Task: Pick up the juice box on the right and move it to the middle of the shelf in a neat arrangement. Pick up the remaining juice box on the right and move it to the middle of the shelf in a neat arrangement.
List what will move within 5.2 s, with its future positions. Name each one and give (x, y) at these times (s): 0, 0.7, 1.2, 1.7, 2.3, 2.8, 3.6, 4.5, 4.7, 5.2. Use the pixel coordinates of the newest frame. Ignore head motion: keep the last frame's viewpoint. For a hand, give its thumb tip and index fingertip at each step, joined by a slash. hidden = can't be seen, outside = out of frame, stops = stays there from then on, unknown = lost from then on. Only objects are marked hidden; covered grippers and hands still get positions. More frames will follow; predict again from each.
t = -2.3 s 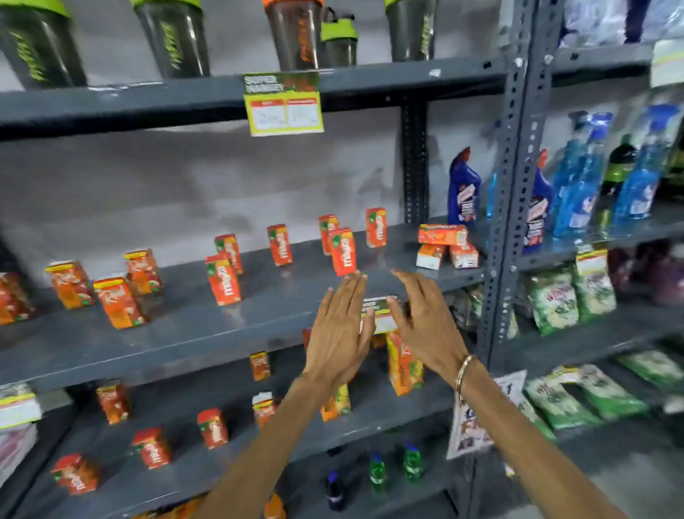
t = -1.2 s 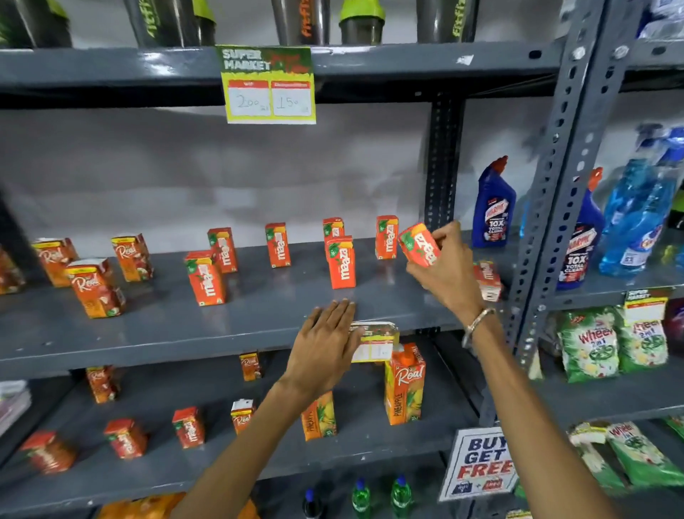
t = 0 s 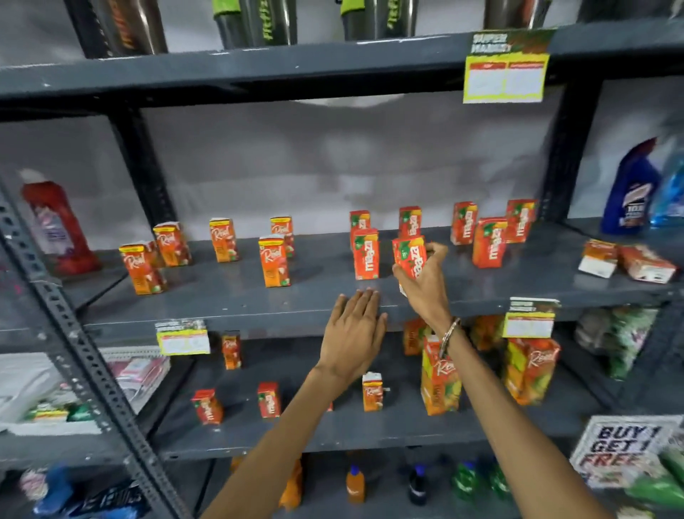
red-orange Maaza juice box: (410, 261) (435, 239) stops
small orange Real juice box: (598, 258) (598, 258) (598, 258) (598, 258) (564, 243) (556, 242) (237, 253) (220, 262) (226, 264) (226, 264)
left hand: (382, 315)/(374, 295) (410, 308)/(399, 287) (417, 309)/(404, 289) (511, 293)/(491, 283) (510, 292)/(493, 280) (499, 296)/(478, 276) (238, 319)/(238, 304) (199, 317)/(195, 298) (202, 319)/(197, 298) (433, 310)/(420, 285)
right hand: (393, 266)/(422, 250) (412, 250)/(442, 232) (490, 262)/(500, 247) (610, 235)/(619, 243) (567, 254)/(565, 246) (553, 257)/(564, 234) (229, 270)/(242, 243) (217, 280)/(236, 250) (236, 288)/(245, 254) (470, 280)/(472, 273)

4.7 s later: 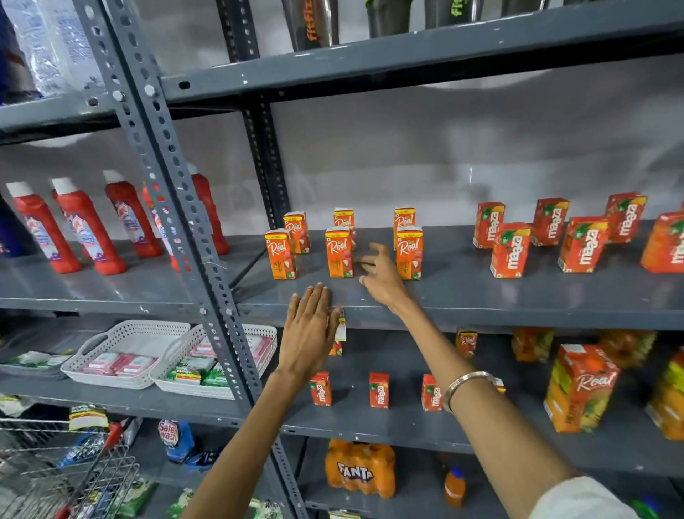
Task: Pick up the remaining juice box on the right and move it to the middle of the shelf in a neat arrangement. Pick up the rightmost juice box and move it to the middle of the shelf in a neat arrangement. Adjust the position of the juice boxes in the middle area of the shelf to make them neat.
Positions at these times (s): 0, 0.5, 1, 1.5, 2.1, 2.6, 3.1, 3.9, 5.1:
red-orange Maaza juice box: outside outside outside outside outside outside (673, 244) (651, 246) (683, 243)
left hand: (336, 309)/(326, 288) (607, 323)/(580, 293) outside outside outside outside outside outside (613, 251)/(581, 233)
right hand: (360, 280)/(368, 248) (657, 292)/(657, 284) outside outside outside outside outside outside (658, 252)/(662, 216)

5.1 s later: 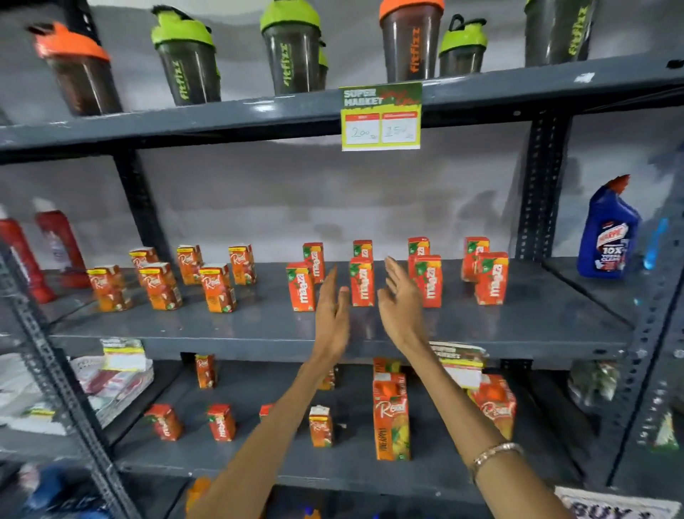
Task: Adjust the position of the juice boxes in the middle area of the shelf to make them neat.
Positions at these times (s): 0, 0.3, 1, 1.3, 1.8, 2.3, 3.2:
left hand: (344, 288)/(333, 271) (347, 285)/(363, 293) (343, 287)/(360, 295) (343, 287)/(358, 300) (217, 317)/(232, 302) (120, 294)/(121, 279) (132, 291)/(153, 301)
right hand: (379, 289)/(387, 258) (355, 299)/(363, 284) (355, 298)/(356, 289) (355, 299)/(375, 278) (276, 319)/(269, 289) (141, 300)/(166, 281) (146, 311)/(153, 290)

